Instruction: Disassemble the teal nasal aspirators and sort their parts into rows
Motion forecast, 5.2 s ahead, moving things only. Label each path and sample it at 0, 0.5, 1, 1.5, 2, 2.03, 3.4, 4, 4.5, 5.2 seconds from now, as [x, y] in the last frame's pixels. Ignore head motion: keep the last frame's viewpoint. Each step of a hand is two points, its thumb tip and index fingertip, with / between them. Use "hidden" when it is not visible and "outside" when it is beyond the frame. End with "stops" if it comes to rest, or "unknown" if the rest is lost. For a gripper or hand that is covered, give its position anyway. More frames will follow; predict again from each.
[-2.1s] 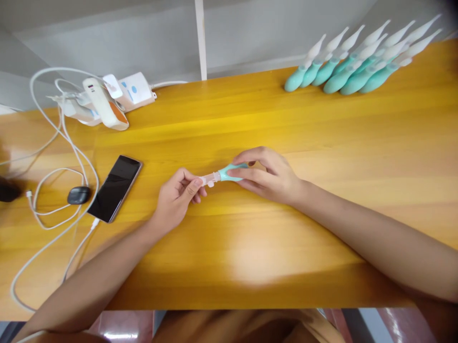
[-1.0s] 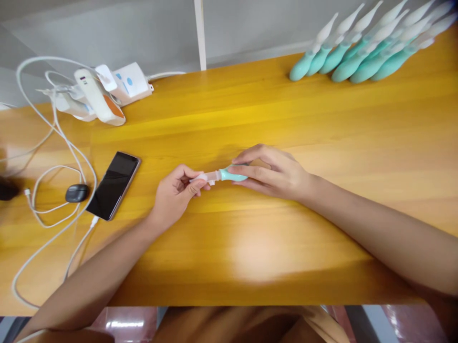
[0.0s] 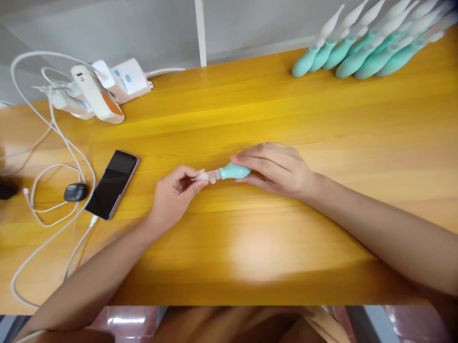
teal nasal aspirator bulb: [234, 171] [234, 172] [233, 173] [233, 175] [233, 177] [233, 177] [237, 157] [248, 136] [324, 68] [328, 64]
white pointed nozzle tip: [203, 176] [202, 178] [202, 179] [203, 180] [203, 181] [203, 181] [222, 170] [250, 122] [347, 33] hidden
clear plastic connector tube: [213, 175] [214, 176] [214, 177] [214, 177] [214, 178] [214, 178] [228, 163] hidden hidden hidden
left hand: [208, 180]/[202, 178] [206, 182]/[205, 179] [208, 183]/[206, 182] [207, 185]/[207, 186] [207, 185]/[206, 185] [207, 185]/[206, 185] [209, 189]/[206, 172] [206, 183]/[205, 171] [202, 182]/[204, 171] [200, 182]/[204, 172]
right hand: [238, 181]/[229, 164] [239, 182]/[229, 166] [239, 185]/[228, 169] [240, 185]/[228, 172] [241, 188]/[227, 169] [241, 188]/[227, 169] [240, 166]/[229, 149] [251, 141]/[252, 129] [313, 69]/[328, 69] [323, 73]/[331, 70]

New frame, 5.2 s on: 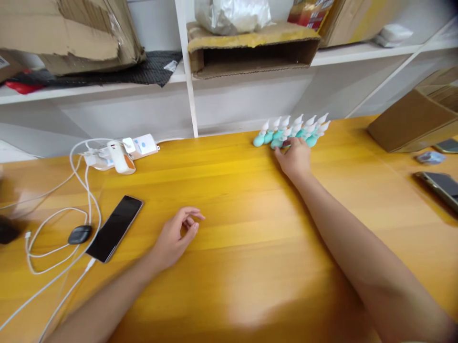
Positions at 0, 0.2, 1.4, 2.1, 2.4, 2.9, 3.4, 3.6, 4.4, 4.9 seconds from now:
left hand: [196, 223]/[198, 214] [196, 223]/[198, 215] [197, 229]/[204, 226] [198, 232]/[205, 237] stops
right hand: [275, 147]/[280, 145] [275, 147]/[279, 145] [255, 169]/[258, 169] [251, 166]/[258, 172] [252, 167]/[257, 173] [252, 167]/[257, 173] [251, 167]/[255, 172] [251, 166]/[256, 173] [253, 169]/[263, 172] [281, 149]/[282, 145]

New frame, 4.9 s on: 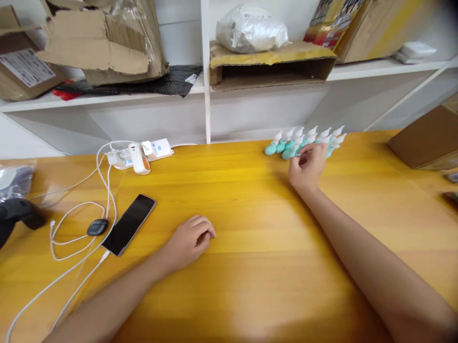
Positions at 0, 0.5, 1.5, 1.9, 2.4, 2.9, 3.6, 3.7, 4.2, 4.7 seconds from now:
teal nasal aspirator bulb: [288, 153] [288, 153] [208, 229] [208, 239] [211, 240] [212, 243] [215, 259] [215, 263] [204, 244] [207, 251]
white pointed nozzle tip: hidden hidden [226, 227] [223, 241] [228, 241] [242, 240] [235, 233] [235, 233] [229, 241] [229, 245]
clear plastic connector tube: hidden hidden [215, 230] [216, 241] [220, 242] [223, 245] [227, 266] [227, 270] [217, 253] [219, 257]
left hand: [206, 234]/[213, 239] [207, 233]/[213, 238] [212, 239]/[213, 230] [224, 245]/[208, 243] [220, 246]/[216, 241] [219, 245]/[215, 244] [224, 260]/[225, 259] [225, 265]/[225, 263] [224, 266]/[217, 252] [219, 261]/[220, 257]

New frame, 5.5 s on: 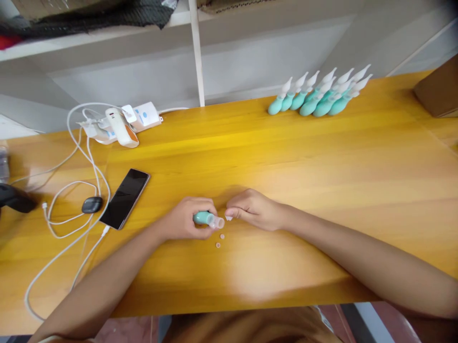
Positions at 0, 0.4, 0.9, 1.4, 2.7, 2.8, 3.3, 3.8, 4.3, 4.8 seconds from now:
teal nasal aspirator bulb: [203, 218] [213, 230] [203, 212] [202, 213] [211, 211] [210, 211] [210, 210] [218, 226] [203, 195] [206, 214]
white pointed nozzle tip: [229, 217] [229, 217] hidden hidden hidden hidden hidden [236, 199] stops
clear plastic connector tube: [217, 222] [225, 237] [218, 213] [215, 215] [228, 211] [229, 212] [229, 215] [237, 231] [251, 196] [246, 205]
left hand: [214, 230]/[214, 225] [220, 246]/[218, 234] [226, 229]/[213, 215] [221, 224]/[216, 217] [222, 218]/[221, 206] [223, 220]/[221, 207] [222, 222]/[222, 206] [230, 237]/[228, 223] [213, 203]/[209, 192] [208, 222]/[222, 207]
right hand: [226, 214]/[241, 221] [225, 215]/[241, 222] [223, 207]/[232, 221] [224, 221]/[226, 229] [227, 214]/[239, 211] [224, 217]/[237, 213] [225, 222]/[242, 221] [235, 240]/[247, 232] [250, 199]/[270, 202] [237, 216]/[249, 205]

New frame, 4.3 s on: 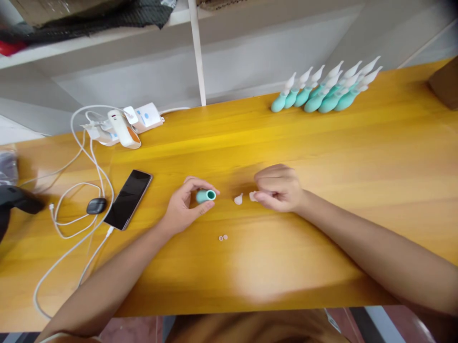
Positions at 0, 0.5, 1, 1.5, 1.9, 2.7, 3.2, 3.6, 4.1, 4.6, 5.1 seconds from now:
teal nasal aspirator bulb: [205, 196] [209, 215] stops
teal nasal aspirator with clear neck: [279, 103] [279, 103] [279, 103] [279, 103] [279, 103] [279, 103] [279, 103] [279, 103] [229, 143] [193, 194] [199, 224]
white pointed nozzle tip: [238, 199] [238, 199] [238, 199] [227, 208] [228, 211] [230, 215] stops
clear plastic connector tube: [254, 196] [249, 205] [253, 210] [253, 210] [251, 215] [248, 212] [247, 216] stops
white pointed nozzle tip: [290, 82] [290, 82] [290, 82] [290, 82] [290, 82] [290, 82] [290, 82] [290, 82] [246, 128] [210, 184] [221, 221]
left hand: [215, 205]/[211, 193] [211, 223]/[225, 208] [209, 225]/[225, 209] [208, 227]/[220, 216] [210, 225]/[219, 216] [212, 223]/[221, 208] [211, 214]/[218, 203] [193, 199]/[212, 198] [193, 190]/[198, 181] [210, 194]/[205, 188] [217, 227]/[216, 215]
right hand: [252, 200]/[273, 203] [240, 217]/[252, 206] [246, 194]/[241, 194] [239, 206]/[233, 207] [238, 217]/[232, 221] [255, 217]/[252, 214] [260, 209]/[245, 196] [293, 88]/[277, 74] [252, 123]/[249, 124] [217, 185]/[216, 182] [226, 226]/[238, 225]

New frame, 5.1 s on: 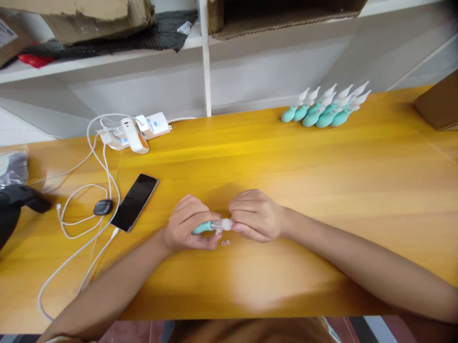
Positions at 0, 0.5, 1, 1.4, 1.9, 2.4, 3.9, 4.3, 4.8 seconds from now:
teal nasal aspirator bulb: [212, 222] [212, 222] hidden hidden hidden [204, 189] stops
teal nasal aspirator with clear neck: [205, 227] [209, 238] [229, 245] [229, 245] [211, 223] [194, 191] [215, 235] [229, 245] [230, 214]
clear plastic connector tube: [251, 221] [251, 221] [251, 221] [251, 221] [251, 221] [251, 221] [251, 221] [251, 221] [242, 191]
white pointed nozzle tip: [227, 224] [246, 222] [251, 168] [250, 167] [251, 167] [250, 168] stops
left hand: [222, 231]/[221, 219] [224, 241]/[226, 225] [233, 249]/[228, 239] [234, 255]/[227, 238] [220, 227]/[224, 218] [203, 190]/[200, 186] [218, 230]/[228, 223] [228, 245]/[251, 233] [226, 213]/[238, 197]
right hand: [232, 229]/[242, 229] [245, 204]/[262, 219] [253, 159]/[266, 175] [251, 158]/[264, 175] [251, 158]/[263, 174] [250, 159]/[261, 175] [245, 161]/[257, 176] stops

